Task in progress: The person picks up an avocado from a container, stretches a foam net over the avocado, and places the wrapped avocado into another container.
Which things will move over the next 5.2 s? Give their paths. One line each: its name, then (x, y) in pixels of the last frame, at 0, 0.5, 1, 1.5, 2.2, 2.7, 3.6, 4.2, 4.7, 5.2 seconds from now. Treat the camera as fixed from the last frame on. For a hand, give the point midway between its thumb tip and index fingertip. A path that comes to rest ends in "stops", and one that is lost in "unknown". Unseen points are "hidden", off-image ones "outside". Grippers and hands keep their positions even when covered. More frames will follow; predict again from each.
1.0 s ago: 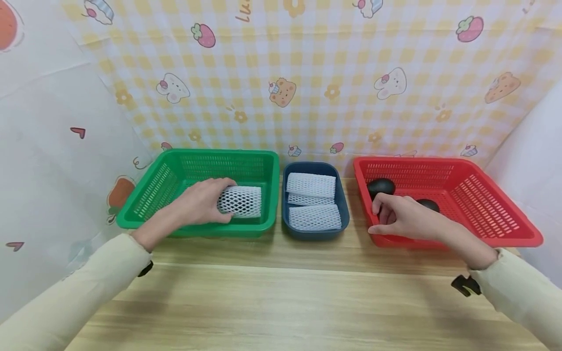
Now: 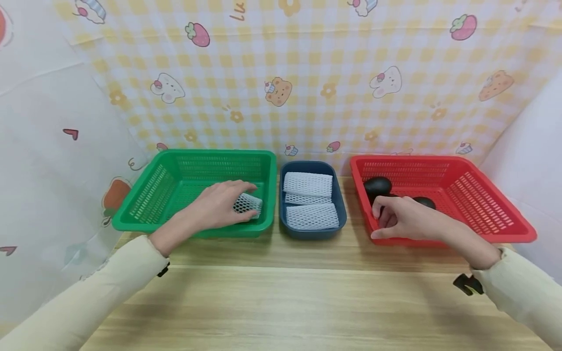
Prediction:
dark avocado: (423, 203) (423, 203) (423, 203) (423, 203) (419, 211) (418, 210) (420, 205) (409, 190) (377, 198) (351, 220)
left hand: (253, 202) (288, 210) (301, 229) (300, 236) stops
right hand: (374, 230) (376, 234) (377, 234) (378, 235) (411, 210) (418, 210) (419, 207) (407, 194) (376, 205) (350, 226)

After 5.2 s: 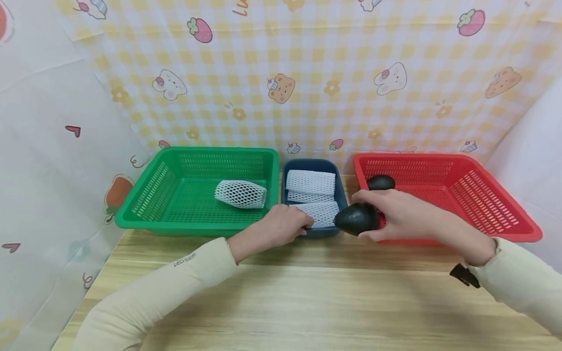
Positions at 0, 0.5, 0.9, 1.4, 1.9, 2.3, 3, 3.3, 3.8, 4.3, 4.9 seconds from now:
dark avocado: (356, 218) (340, 246) (336, 262) (336, 261) (336, 260) (336, 260) (336, 260) (337, 260) (336, 260) (346, 225) (354, 192)
white foam net sleeve: (318, 214) (318, 214) (318, 214) (318, 214) (323, 214) (324, 206) (317, 188) (312, 189) (305, 186) (297, 189) (299, 192)
left hand: (302, 234) (303, 234) (303, 235) (311, 218) (312, 212) (311, 203) (302, 187) (293, 191) (286, 187) (279, 190) (280, 191)
right hand: (354, 225) (336, 250) (335, 263) (335, 266) (335, 267) (336, 266) (336, 266) (336, 266) (334, 266) (343, 230) (352, 198)

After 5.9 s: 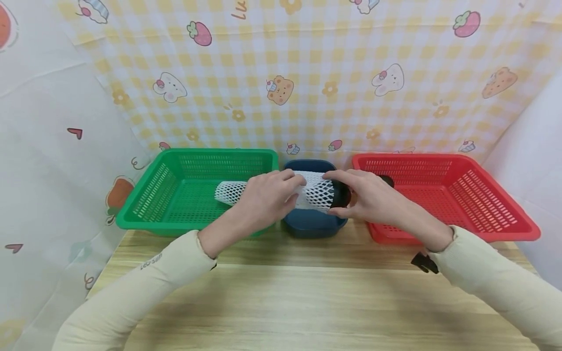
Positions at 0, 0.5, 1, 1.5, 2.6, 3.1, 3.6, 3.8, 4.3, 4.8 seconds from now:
dark avocado: (332, 193) (328, 194) (326, 196) (318, 191) (313, 192) (307, 192) stops
left hand: (298, 192) (306, 197) (305, 197) (301, 192) (304, 194) (306, 194) (308, 195) stops
right hand: (324, 197) (324, 197) (334, 196) (331, 194) (328, 198) (320, 197) (317, 196) (318, 195) (314, 189) (309, 194)

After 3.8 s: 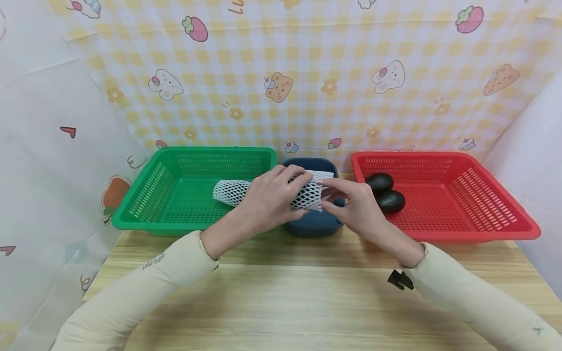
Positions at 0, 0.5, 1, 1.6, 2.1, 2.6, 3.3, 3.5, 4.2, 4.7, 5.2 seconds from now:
dark avocado: (305, 193) (308, 195) (308, 195) (304, 192) (302, 195) (303, 197) (266, 188) (252, 184) (213, 180) (196, 180) (193, 194)
white foam net sleeve: (306, 194) (310, 195) (310, 195) (307, 193) (304, 195) (305, 197) (270, 189) (255, 184) (217, 181) (200, 180) (196, 194)
left hand: (307, 195) (309, 197) (311, 195) (291, 196) (296, 198) (298, 199) (261, 189) (247, 185) (209, 182) (192, 181) (188, 194)
right hand: (317, 195) (313, 189) (308, 193) (315, 193) (313, 194) (311, 198) (356, 202) (370, 205) (378, 234) stops

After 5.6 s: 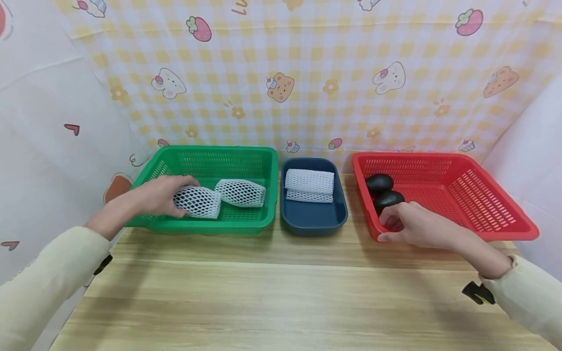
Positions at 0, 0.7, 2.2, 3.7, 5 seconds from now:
dark avocado: (194, 201) (176, 210) stops
white foam net sleeve: (197, 202) (178, 210) stops
left hand: (189, 202) (195, 202) (299, 231) stops
right hand: (377, 236) (377, 236) (377, 237) (391, 204) (383, 208)

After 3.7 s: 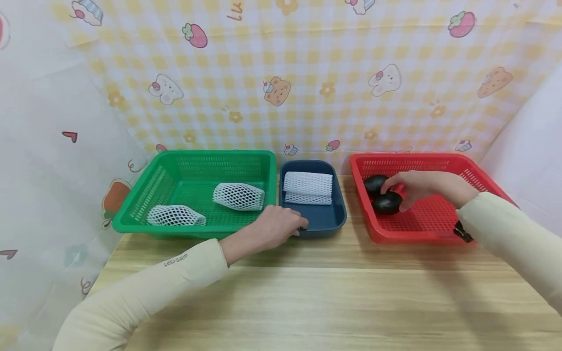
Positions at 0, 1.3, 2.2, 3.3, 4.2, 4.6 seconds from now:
dark avocado: (386, 203) (384, 203) (384, 192) (367, 182) (337, 220) (332, 236)
right hand: (389, 205) (381, 209) (383, 196) (366, 188) (335, 225) (328, 242)

